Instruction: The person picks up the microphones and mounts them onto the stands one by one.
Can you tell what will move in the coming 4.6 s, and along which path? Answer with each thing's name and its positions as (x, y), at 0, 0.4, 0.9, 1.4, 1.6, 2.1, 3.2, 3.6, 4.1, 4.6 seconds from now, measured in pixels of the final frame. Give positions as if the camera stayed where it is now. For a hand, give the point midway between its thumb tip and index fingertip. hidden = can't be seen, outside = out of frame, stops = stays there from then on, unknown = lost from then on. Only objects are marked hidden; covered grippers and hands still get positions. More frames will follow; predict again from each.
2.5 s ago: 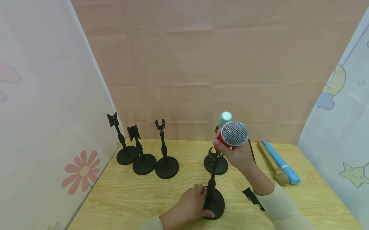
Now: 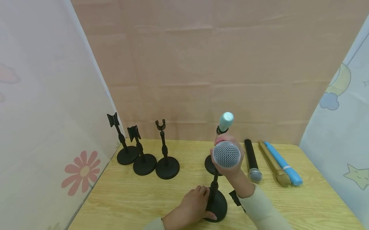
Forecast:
left hand: (216, 208) (216, 207) (216, 207) (216, 208) (217, 207) (216, 207) (216, 202) (215, 192) (220, 188) (222, 188)
right hand: (218, 145) (216, 147) (214, 146) (208, 149) (210, 151) (210, 154) (231, 166) (227, 177) (221, 190) (216, 200)

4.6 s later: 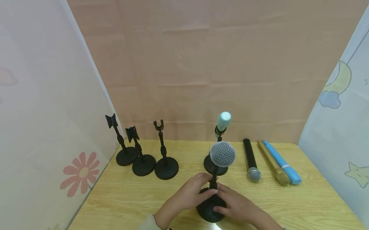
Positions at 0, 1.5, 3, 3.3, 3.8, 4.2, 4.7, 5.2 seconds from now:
red microphone with silver mesh head: (221, 155) (221, 157) (218, 169) (218, 168) (217, 168) (217, 168) (210, 160) (204, 152)
black microphone stand with U-shaped clip: (213, 185) (212, 187) (212, 190) (212, 190) (211, 191) (211, 191) (205, 183) (201, 175)
left hand: (221, 188) (220, 190) (218, 190) (219, 194) (210, 206) (210, 205) (206, 199) (202, 191)
right hand: (214, 200) (217, 212) (216, 211) (215, 209) (216, 210) (215, 208) (210, 200) (206, 193)

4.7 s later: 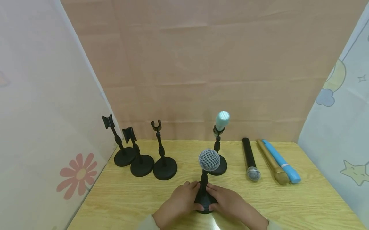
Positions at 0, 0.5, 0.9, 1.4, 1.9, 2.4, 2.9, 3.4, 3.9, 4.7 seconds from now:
red microphone with silver mesh head: (209, 160) (202, 152) (196, 141) (192, 136) (190, 130) (189, 127) stops
black microphone stand with U-shaped clip: (204, 183) (199, 175) (195, 166) (192, 161) (191, 155) (190, 152) stops
left hand: (205, 199) (201, 192) (197, 183) (194, 177) (193, 171) (193, 168) (192, 165) (192, 166) (183, 175) (164, 173)
right hand: (209, 201) (205, 193) (200, 184) (198, 178) (195, 172) (194, 168) (194, 166) (195, 166) (204, 171) (237, 166)

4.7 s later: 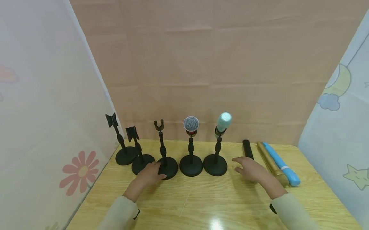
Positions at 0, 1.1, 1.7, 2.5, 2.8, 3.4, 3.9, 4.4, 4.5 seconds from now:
black microphone with silver mesh head: (248, 155) (250, 162) (249, 161) (240, 158) stops
black microphone stand with U-shaped clip: (164, 152) (164, 152) (164, 154) (165, 159) (165, 160) (168, 165) (171, 168) (176, 171) (176, 171)
left hand: (165, 172) (168, 168) (168, 171) (169, 176) (170, 178) (173, 182) (176, 186) (180, 190) (181, 191)
right hand: (237, 168) (255, 161) (250, 161) (242, 162) (240, 162) (240, 162) (240, 162) (237, 160) (236, 159)

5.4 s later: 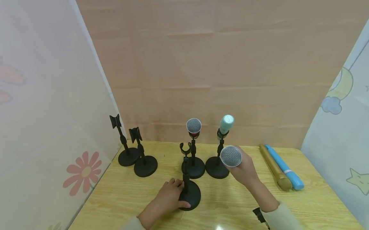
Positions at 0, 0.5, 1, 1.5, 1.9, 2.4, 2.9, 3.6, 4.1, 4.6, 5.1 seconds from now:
black microphone with silver mesh head: (232, 157) (230, 157) (232, 156) (232, 155) (232, 155) (229, 150) (219, 144) (212, 145) (215, 147) stops
black microphone stand with U-shaped clip: (186, 178) (186, 179) (191, 185) (196, 187) (201, 190) (205, 192) (206, 192) (209, 190) stops
left hand: (190, 198) (191, 199) (195, 206) (199, 209) (203, 212) (208, 213) (209, 212) (212, 210) stops
right hand: (228, 158) (226, 157) (225, 156) (223, 156) (220, 157) (217, 154) (212, 148) (207, 150) (208, 151) (205, 154) (216, 152)

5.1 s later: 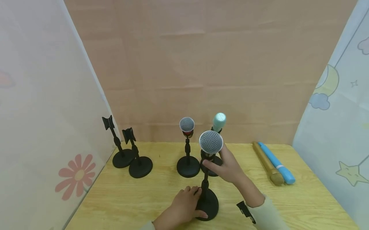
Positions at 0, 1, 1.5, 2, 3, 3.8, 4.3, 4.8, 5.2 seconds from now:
black microphone with silver mesh head: (210, 145) (211, 146) (211, 146) (212, 147) (209, 153) (207, 159) stops
left hand: (208, 206) (207, 196) (214, 189) (213, 187) (213, 187) (214, 188) (214, 188) (214, 189) (207, 206)
right hand: (209, 150) (207, 197) (207, 205) stops

